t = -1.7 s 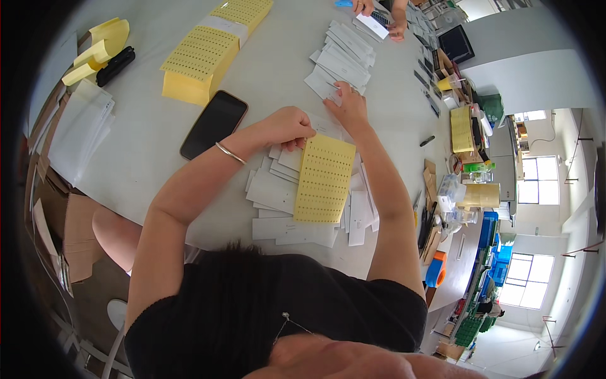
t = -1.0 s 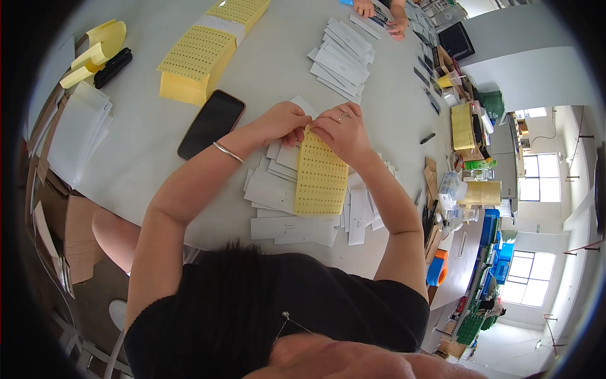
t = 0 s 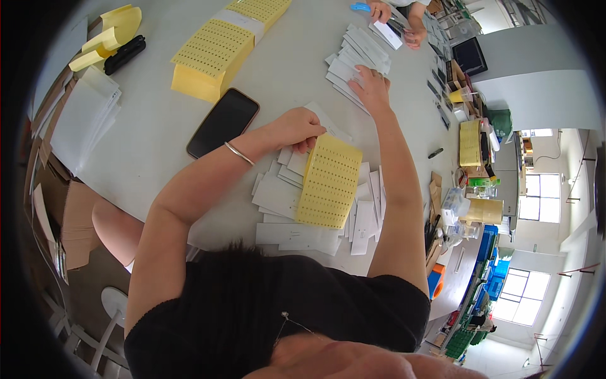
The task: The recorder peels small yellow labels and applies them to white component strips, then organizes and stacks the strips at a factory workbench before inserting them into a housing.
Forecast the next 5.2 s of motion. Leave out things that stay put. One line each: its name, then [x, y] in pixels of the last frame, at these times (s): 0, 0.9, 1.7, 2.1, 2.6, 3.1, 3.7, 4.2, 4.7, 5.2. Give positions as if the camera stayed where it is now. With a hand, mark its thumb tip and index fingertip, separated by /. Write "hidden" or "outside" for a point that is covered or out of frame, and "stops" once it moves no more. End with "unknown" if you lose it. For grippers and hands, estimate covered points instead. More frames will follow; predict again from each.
yellow label sheet: [329, 182] [337, 153] [337, 139] [331, 147] [324, 168] [306, 163] [304, 161] [305, 169] stops
white component strip: hidden hidden hidden hidden hidden [361, 76] [361, 76] [352, 72] [351, 77] [342, 130]
left hand: [323, 131]/[315, 141] [331, 107]/[324, 117] [327, 118]/[332, 95] [323, 119]/[330, 104] [327, 122]/[328, 121] [325, 127]/[318, 125] [318, 120]/[310, 122] [317, 132]/[320, 124] [321, 135]/[314, 132] [319, 129]/[314, 126]
right hand: [351, 83]/[358, 70] [373, 130]/[367, 124] [360, 130]/[370, 111] [358, 136]/[370, 118] [358, 144]/[368, 147] [351, 132]/[348, 128] [352, 111]/[353, 110] [359, 75]/[361, 76] [355, 93]/[364, 79] [339, 131]/[337, 126]

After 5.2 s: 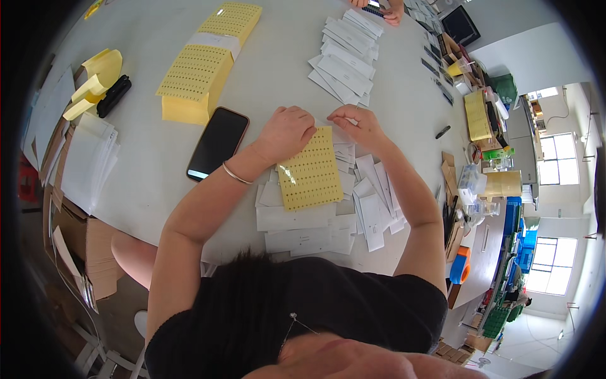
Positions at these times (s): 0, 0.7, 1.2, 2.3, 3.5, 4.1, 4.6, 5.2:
white component strip: [343, 73] [340, 72] [339, 73] [333, 123] hidden hidden hidden hidden
white component strip: hidden hidden hidden [348, 83] [334, 120] [336, 128] [336, 128] hidden
white component strip: hidden hidden hidden [332, 83] [332, 83] [333, 83] [331, 80] [334, 116]
right hand: [335, 128]/[331, 123] [351, 77]/[352, 76] [347, 87]/[352, 71] [358, 82]/[358, 81] [335, 125]/[329, 120] [343, 89]/[343, 88] [333, 88]/[343, 74] [338, 122]/[335, 118]

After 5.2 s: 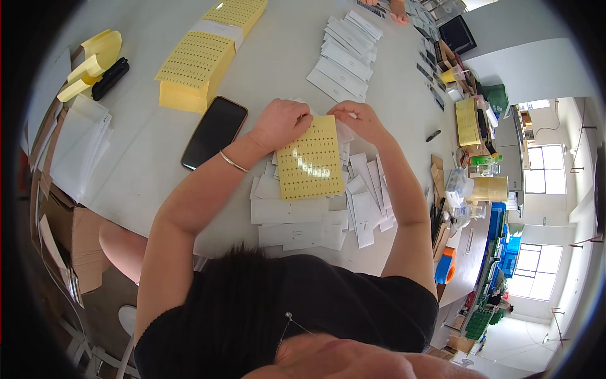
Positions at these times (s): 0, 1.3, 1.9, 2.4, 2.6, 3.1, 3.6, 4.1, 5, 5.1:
white component strip: [329, 87] [322, 97] [327, 116] [327, 118] [327, 118] hidden hidden hidden hidden hidden
white component strip: hidden hidden [339, 76] [339, 76] [338, 75] [334, 79] [325, 115] [327, 116] hidden hidden
white component strip: hidden hidden hidden hidden hidden hidden [344, 81] [343, 81] [326, 98] [327, 112]
left hand: [307, 119]/[302, 121] [308, 122]/[301, 125] [305, 119]/[304, 120] [304, 120]/[303, 121] [306, 121]/[303, 122] [304, 121]/[304, 121] [306, 118]/[312, 107] stops
right hand: [334, 119]/[331, 115] [333, 103]/[334, 93] [326, 119]/[323, 114] [348, 80]/[349, 80] [345, 75]/[347, 76] [338, 93]/[348, 78] [320, 120]/[319, 117] [355, 80]/[356, 79] [334, 114]/[339, 99] [331, 121]/[332, 109]

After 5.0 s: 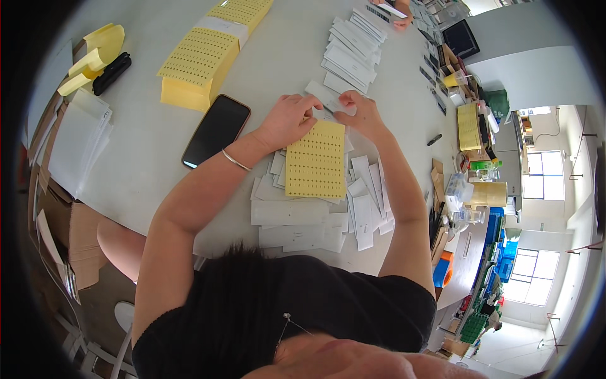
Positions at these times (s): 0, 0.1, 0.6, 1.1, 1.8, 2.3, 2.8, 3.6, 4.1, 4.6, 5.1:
yellow label sheet: [315, 159] [313, 158] [313, 159] [313, 157] [313, 158] [314, 154] [311, 153] [320, 145] stops
white component strip: [329, 99] [329, 113] [318, 112] [330, 118] [330, 118] hidden hidden hidden hidden hidden hidden
white component strip: [344, 86] [344, 86] [344, 86] [344, 88] [339, 95] [325, 107] [326, 110] hidden hidden hidden hidden
white component strip: hidden hidden hidden hidden hidden [343, 75] [343, 75] [343, 75] [345, 73] [326, 89] [315, 96]
left hand: [311, 119]/[316, 109] [311, 117]/[313, 107] [305, 114]/[311, 106] [304, 114]/[309, 107] [305, 116]/[311, 109] [310, 114]/[308, 103] [306, 108]/[306, 102] [303, 107]/[300, 108] [305, 109]/[301, 109] [309, 111]/[306, 109] [303, 110]/[300, 108]
right hand: [336, 115]/[342, 100] [333, 122]/[335, 109] [321, 122]/[319, 120] [354, 89]/[354, 90] [347, 109]/[351, 93] [335, 104]/[326, 105] [325, 115]/[320, 112] [351, 76]/[350, 74] [353, 66]/[357, 57] [336, 98]/[342, 81] [319, 113]/[319, 110]

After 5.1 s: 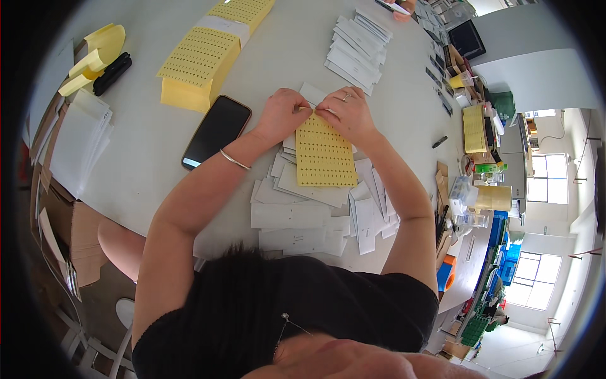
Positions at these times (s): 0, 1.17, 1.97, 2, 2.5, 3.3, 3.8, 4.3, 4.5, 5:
white component strip: [350, 68] [351, 81] [318, 96] [324, 98] [330, 103] hidden hidden hidden hidden hidden
white component strip: hidden hidden [347, 70] [347, 70] [346, 70] [330, 98] [323, 98] [331, 102] [331, 102] hidden
white component strip: hidden hidden hidden hidden hidden [345, 72] [345, 72] [344, 79] [344, 83] [331, 102]
left hand: [306, 111]/[302, 109] [314, 112]/[309, 114] [308, 106]/[306, 107] [308, 105]/[306, 107] [311, 108]/[306, 110] [309, 105]/[313, 99] [305, 104]/[310, 93] [305, 106]/[309, 95] [305, 106]/[309, 96] [308, 104]/[314, 94]
right hand: [322, 114]/[322, 111] [354, 83]/[359, 76] [323, 108]/[327, 107] [324, 106]/[328, 105] [351, 74]/[355, 68] [333, 105]/[335, 99] [327, 101]/[328, 99] [352, 87]/[356, 78] [349, 96]/[356, 80] [330, 104]/[328, 98]

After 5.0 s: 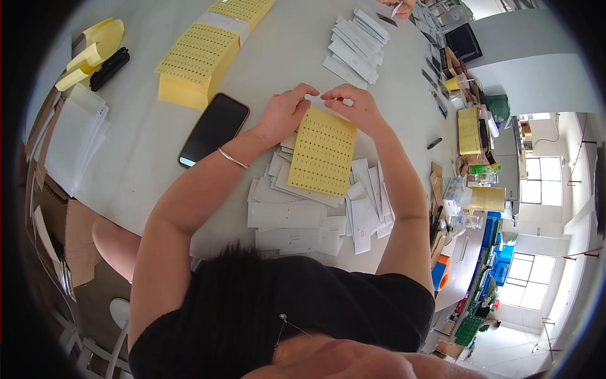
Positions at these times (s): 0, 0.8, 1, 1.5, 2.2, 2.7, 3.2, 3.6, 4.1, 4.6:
yellow label sheet: [323, 152] [323, 153] [323, 153] [323, 151] [301, 73] [287, 88] stops
pile of white strips: [297, 200] [297, 200] [297, 200] [297, 200] [297, 200] [298, 207] [313, 193] [302, 195] stops
white component strip: [345, 73] [344, 73] [342, 70] [348, 86] [336, 196] [318, 196] hidden hidden hidden hidden
left hand: [306, 104]/[312, 94] [304, 107]/[309, 95] [304, 106]/[309, 95] [303, 105]/[308, 94] [257, 57]/[256, 50] [299, 174]/[300, 141] [276, 218]/[294, 190] [270, 214]/[295, 193] stops
right hand: [328, 104]/[326, 98] [355, 73]/[355, 72] [348, 73]/[351, 71] [351, 96]/[356, 90] [339, 207]/[349, 194] [299, 233]/[300, 209] [308, 233]/[326, 209] [293, 228]/[312, 204] [290, 232]/[304, 208] [289, 233]/[304, 210]

